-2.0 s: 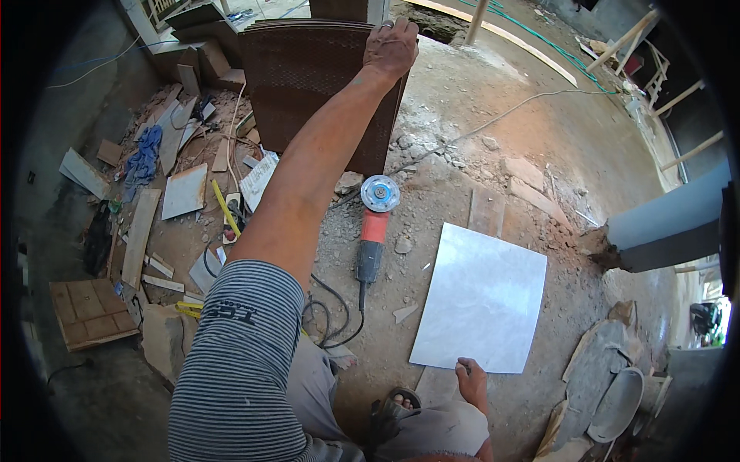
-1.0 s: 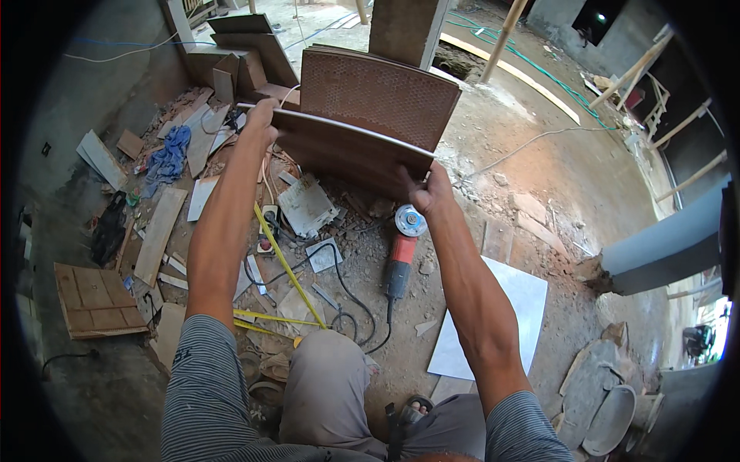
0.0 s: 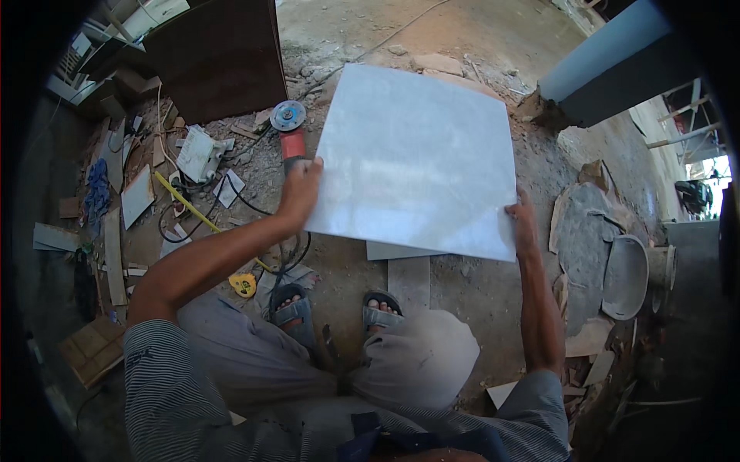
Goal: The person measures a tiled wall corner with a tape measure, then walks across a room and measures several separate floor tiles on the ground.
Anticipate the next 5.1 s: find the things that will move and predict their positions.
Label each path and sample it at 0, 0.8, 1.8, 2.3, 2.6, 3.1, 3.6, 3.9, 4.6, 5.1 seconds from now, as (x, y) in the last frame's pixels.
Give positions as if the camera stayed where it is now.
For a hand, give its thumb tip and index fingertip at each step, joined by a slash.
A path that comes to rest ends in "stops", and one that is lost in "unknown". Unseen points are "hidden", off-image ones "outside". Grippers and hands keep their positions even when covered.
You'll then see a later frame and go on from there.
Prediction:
glossy white marbled square tile: (416, 162) (427, 189) (428, 182) (427, 183) (427, 181) (431, 181) (426, 193) stops
yellow tape measure: (242, 284) (242, 284) (242, 284) (242, 284) (242, 284) (242, 284) (242, 284) (244, 282) (201, 259) (285, 228)
left hand: (313, 157)/(318, 168) (354, 220)/(352, 222) (371, 222)/(364, 215) (366, 220)/(365, 213) (365, 219)/(364, 213) (380, 223)/(369, 217) (278, 204)/(279, 207) (246, 245)/(247, 243) (189, 224)/(177, 216) (253, 235)/(253, 239)
right hand: (511, 204)/(512, 184) (497, 210)/(502, 202) (493, 203)/(503, 199) (493, 204)/(500, 200) (493, 204)/(500, 200) (498, 207)/(506, 202) (430, 214)/(431, 202) (350, 268)/(345, 259) (371, 250)/(367, 241) (464, 170)/(448, 155)

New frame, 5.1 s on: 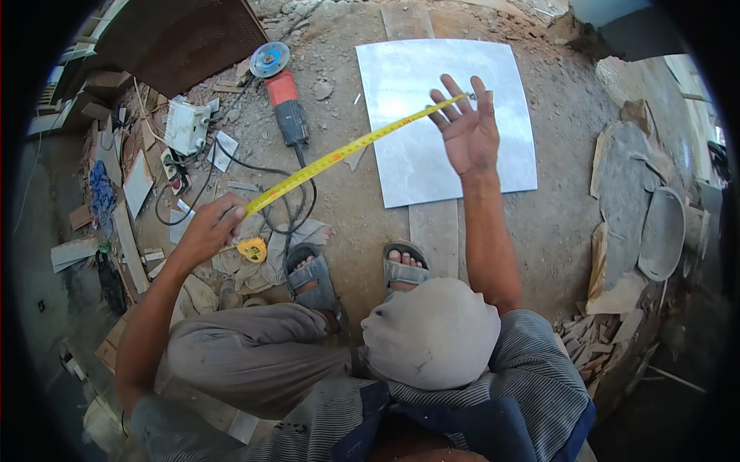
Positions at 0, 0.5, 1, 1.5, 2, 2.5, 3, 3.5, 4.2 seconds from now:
yellow tape measure: (277, 192) (380, 205) stops
left hand: (241, 210)/(243, 213) (367, 205)/(361, 210) (375, 205)/(376, 204) stops
right hand: (488, 101)/(466, 81) (499, 187)/(504, 185) (511, 194)/(513, 184) (506, 193)/(507, 187) stops

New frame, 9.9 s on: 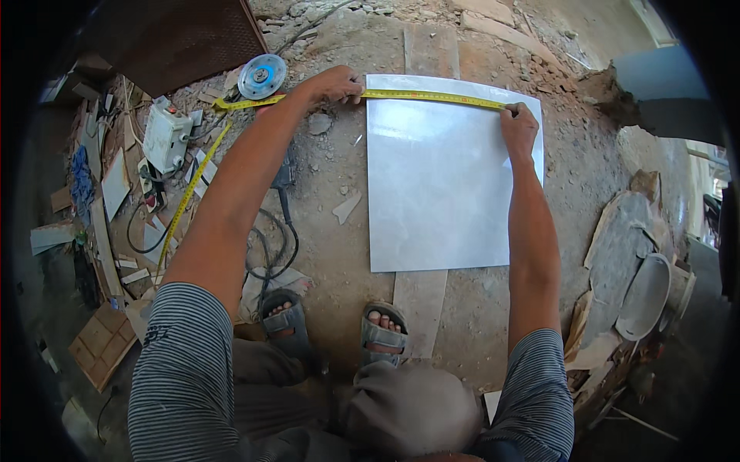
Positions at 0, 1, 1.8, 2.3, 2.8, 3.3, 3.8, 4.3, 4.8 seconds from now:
yellow tape measure: (372, 94) (373, 83) (369, 82) (371, 82) (373, 85) (372, 86) (373, 79) (370, 175) (246, 256)
right hand: (509, 110)/(510, 109) (509, 101)/(512, 102) (507, 102)/(509, 101) (508, 97)/(510, 95) (506, 98)/(508, 99) (504, 98)/(507, 100) (517, 90)/(518, 89) (561, 188)/(560, 179) (395, 263)/(393, 254)

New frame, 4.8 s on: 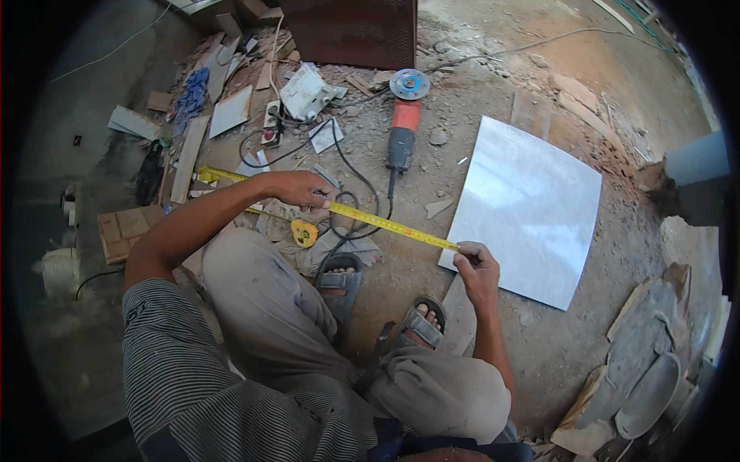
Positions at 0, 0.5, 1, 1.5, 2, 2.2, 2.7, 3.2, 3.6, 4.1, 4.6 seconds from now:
glossy white marbled square tile: (525, 211) (525, 211) (525, 211) (525, 211) (525, 216) (520, 212) (521, 214) (491, 202) stops
yellow tape measure: (338, 208) (282, 224) (290, 230) (299, 230) stops
left hand: (327, 206)/(322, 208) (268, 221)/(266, 217) (229, 195)/(229, 187) (437, 195)/(432, 185) (451, 213)/(450, 204) (448, 212)/(445, 200) (452, 208)/(455, 202) (410, 185)/(416, 178) (408, 185)/(406, 175) (415, 186)/(408, 172) (415, 187)/(406, 174)
right hand: (460, 256)/(461, 249) (424, 249)/(426, 242) (530, 302)/(532, 299) (557, 282)/(571, 283) (567, 279)/(576, 283) (567, 269)/(575, 274) (575, 269)/(575, 277) (546, 261)/(543, 270) (538, 263)/(539, 269) (543, 265)/(542, 271) (544, 266)/(541, 271)

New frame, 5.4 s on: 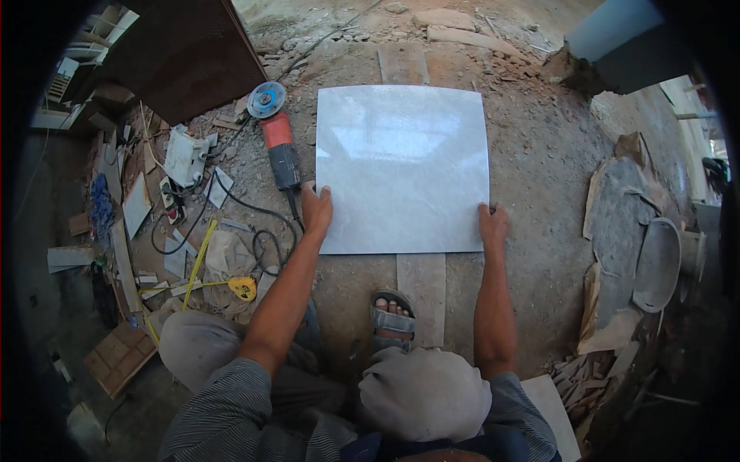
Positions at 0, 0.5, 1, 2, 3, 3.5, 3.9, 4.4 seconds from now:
glossy white marbled square tile: (402, 169) (406, 168) (406, 167) (409, 172) (356, 168) (352, 161) (351, 161) (382, 166)
red and black angle grinder: (277, 135) (277, 135) (280, 133) (213, 207) (210, 214) stops
left hand: (327, 189)/(316, 184) (323, 185)/(313, 178) (303, 151)/(262, 146) (230, 221)/(202, 210) (271, 184)/(281, 189) (269, 179)/(267, 178) (273, 182)/(263, 179) (303, 185)/(291, 183)
right hand: (486, 206)/(492, 209) (487, 204)/(492, 207) (485, 207)/(496, 206) (487, 208)/(496, 207) (449, 188)/(450, 188) (440, 184)/(442, 185) (436, 184)/(438, 188) (471, 193)/(472, 197)

